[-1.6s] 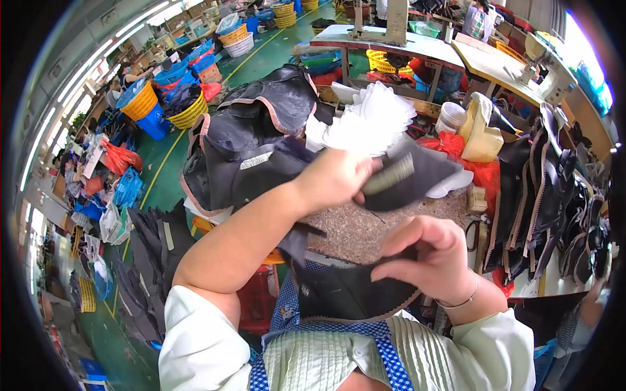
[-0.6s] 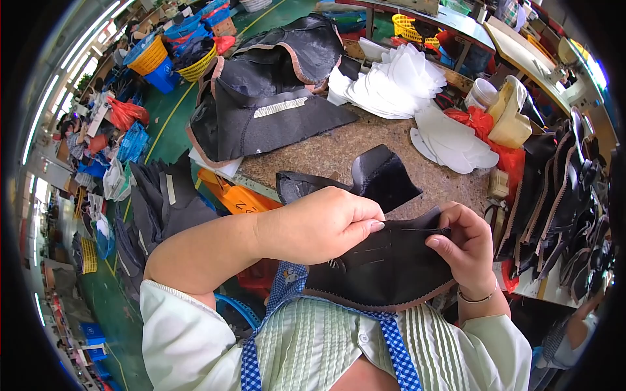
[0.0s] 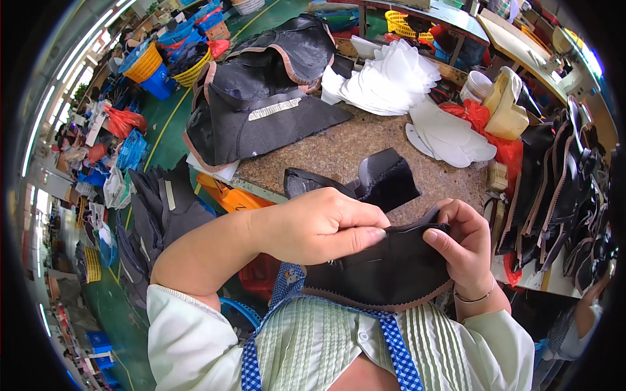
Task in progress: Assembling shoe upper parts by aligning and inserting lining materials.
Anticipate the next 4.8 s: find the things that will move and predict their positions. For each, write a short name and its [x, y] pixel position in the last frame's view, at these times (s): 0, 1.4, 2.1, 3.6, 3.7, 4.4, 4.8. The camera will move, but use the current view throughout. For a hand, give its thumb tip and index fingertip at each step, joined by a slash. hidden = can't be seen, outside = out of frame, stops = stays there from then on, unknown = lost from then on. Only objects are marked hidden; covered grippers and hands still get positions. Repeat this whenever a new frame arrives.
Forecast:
black leather shoe upper with pink trim: [386, 269] [395, 248] [344, 249] [384, 314] [381, 319] [401, 152] [410, 182]
gray fur-backed lining with label: [379, 184] [359, 176] [356, 186] [427, 106] [425, 107] [366, 157] [389, 199]
left hand: [367, 245]/[384, 237] [333, 238]/[339, 204] [325, 209]/[333, 180] [380, 176]/[362, 146] [384, 186]/[376, 157] [330, 139]/[356, 120] [341, 227]/[356, 218]
right hand: [425, 233]/[443, 230] [430, 220]/[422, 207] [384, 213]/[394, 198] [484, 125]/[503, 161] [482, 124]/[502, 161] [462, 179]/[455, 150] [416, 256]/[425, 224]

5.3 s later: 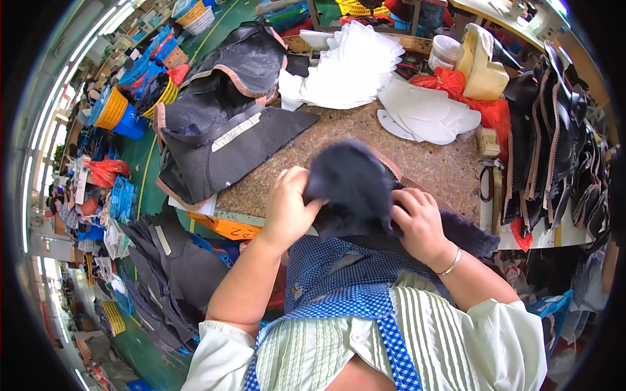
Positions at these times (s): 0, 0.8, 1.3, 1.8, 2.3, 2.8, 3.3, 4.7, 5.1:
black leather shoe upper with pink trim: [386, 186] [402, 249] [400, 244] [383, 232] [389, 186] [369, 273] [397, 323] [360, 191] [347, 199]
gray fur-backed lining with label: [367, 195] [382, 202] [369, 199] [367, 224] [385, 207] [376, 221] hidden hidden hidden
left hand: [321, 203]/[317, 188] [341, 207]/[330, 194] [343, 211]/[320, 175] [328, 248]/[332, 224] [319, 229]/[323, 211] [317, 257]/[304, 243] [345, 255]/[358, 226] [221, 185]/[310, 165] [299, 190]/[316, 170]
right hand: [398, 222]/[396, 211] [410, 217]/[423, 205] [395, 222]/[385, 195] [324, 194]/[332, 149] [374, 258]/[368, 221] [401, 282]/[415, 226] [466, 217]/[447, 204] [440, 138]/[422, 127] [381, 159]/[391, 149]

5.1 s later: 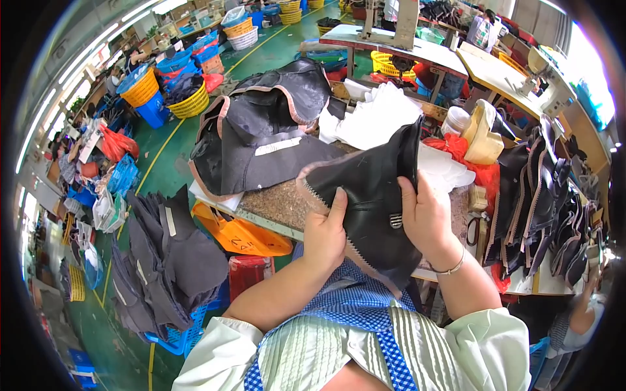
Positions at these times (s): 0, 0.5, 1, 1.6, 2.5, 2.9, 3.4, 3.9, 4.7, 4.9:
black leather shoe upper with pink trim: [372, 205] [376, 210] [549, 142] [551, 182] [525, 166] [525, 166] [525, 166] [525, 166] hidden hidden
black leather shoe upper with pink trim: [252, 112] [252, 112] [252, 112] [252, 112] [252, 112] [252, 112] [262, 51] [331, 189] [357, 210] [355, 207]
left hand: [342, 190]/[352, 182] [302, 156]/[329, 157] [353, 208]/[349, 203] [337, 370]/[336, 372] [352, 305]/[444, 283] [363, 163]/[377, 132] [251, 50]/[250, 48] [336, 240]/[347, 223] [396, 263]/[402, 243] [428, 234]/[425, 216]
right hand: [401, 180]/[408, 176] [402, 224]/[417, 220] [561, 153]/[564, 153] [557, 194]/[562, 203] [431, 204]/[440, 192] [386, 223]/[389, 208] [376, 226]/[381, 215] [429, 180]/[433, 175] [430, 169]/[433, 169] [431, 174]/[433, 175]

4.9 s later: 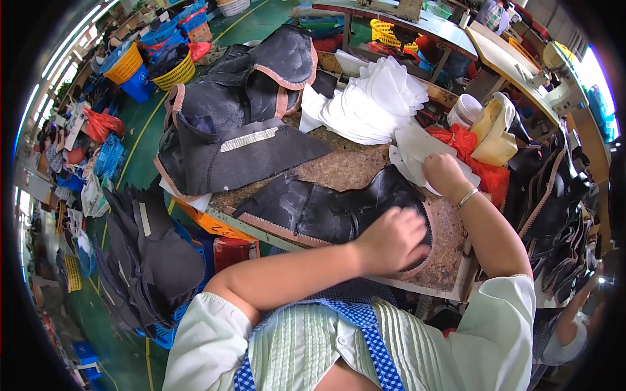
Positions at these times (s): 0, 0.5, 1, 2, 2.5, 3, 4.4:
black leather shoe upper with pink trim: [337, 210] [337, 210] [337, 210] [371, 241] [383, 251] [383, 251] [398, 229]
white notched heel stiffener: [423, 152] [423, 151] [448, 156] [366, 199] [372, 214] [349, 246] [354, 240]
left hand: [420, 252]/[420, 230] [422, 211]/[418, 180] [430, 191]/[422, 164] [342, 248]/[349, 224] [338, 276]/[332, 223] [332, 249]/[323, 234] [345, 260]/[348, 250]
right hand: [430, 170]/[432, 171] [431, 160]/[433, 161] [483, 148]/[481, 142] [397, 219]/[386, 216] [405, 229]/[396, 230] [377, 250]/[377, 242] [364, 256]/[367, 252]

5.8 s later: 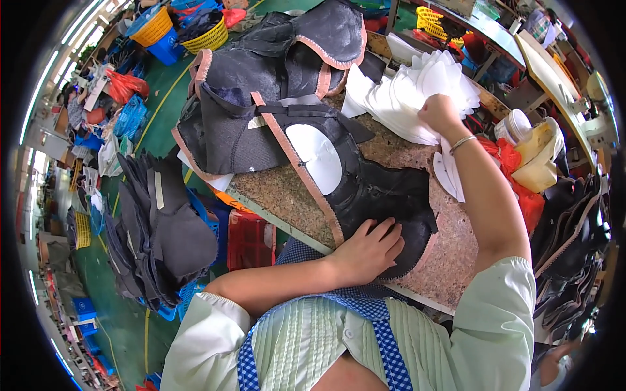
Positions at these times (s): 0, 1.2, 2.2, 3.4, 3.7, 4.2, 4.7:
black leather shoe upper with pink trim: [357, 186] [376, 209] [376, 209] [368, 195] [359, 189] [479, 150] [417, 258]
white notched heel stiffener: [315, 156] [307, 142] [307, 142] [317, 160] [316, 156] hidden hidden
white toe stiffener: [411, 108] [402, 108] [396, 111] [386, 245] [381, 241] hidden hidden
left hand: [391, 264]/[399, 240] [392, 110]/[396, 110] [392, 123]/[387, 122] [361, 241]/[349, 220] [317, 164]/[299, 157] [445, 299]/[479, 268] [430, 245]/[434, 223]
right hand: [423, 114]/[426, 115] [393, 129]/[407, 116] [401, 113]/[402, 112] [417, 254]/[424, 239] [388, 270]/[392, 261] [522, 231]/[521, 177] [475, 244]/[500, 226]

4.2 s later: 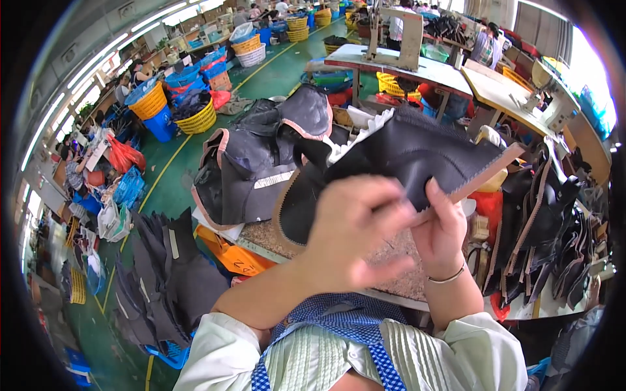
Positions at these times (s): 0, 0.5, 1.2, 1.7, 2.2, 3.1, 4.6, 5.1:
black leather shoe upper with pink trim: [401, 161] [383, 244] [378, 249] [370, 273] [358, 282] [363, 248] [347, 318] [351, 307]
gray fur-backed lining with label: [259, 194] [259, 194] [259, 194] [259, 194] [259, 194] [287, 189] [347, 239] [349, 232]
left hand: [395, 241]/[390, 198] [382, 223]/[380, 208] [355, 228]/[361, 205] [362, 235]/[364, 218] [349, 251]/[352, 242] [278, 175]/[270, 174] [344, 273]/[356, 270] [347, 268]/[357, 271]
right hand: [431, 187]/[423, 161] [410, 212]/[414, 190] [432, 220]/[437, 206] [367, 238]/[371, 233] [355, 254]/[362, 243] [408, 244]/[410, 226] [393, 281]/[399, 273] [395, 266]/[407, 257]

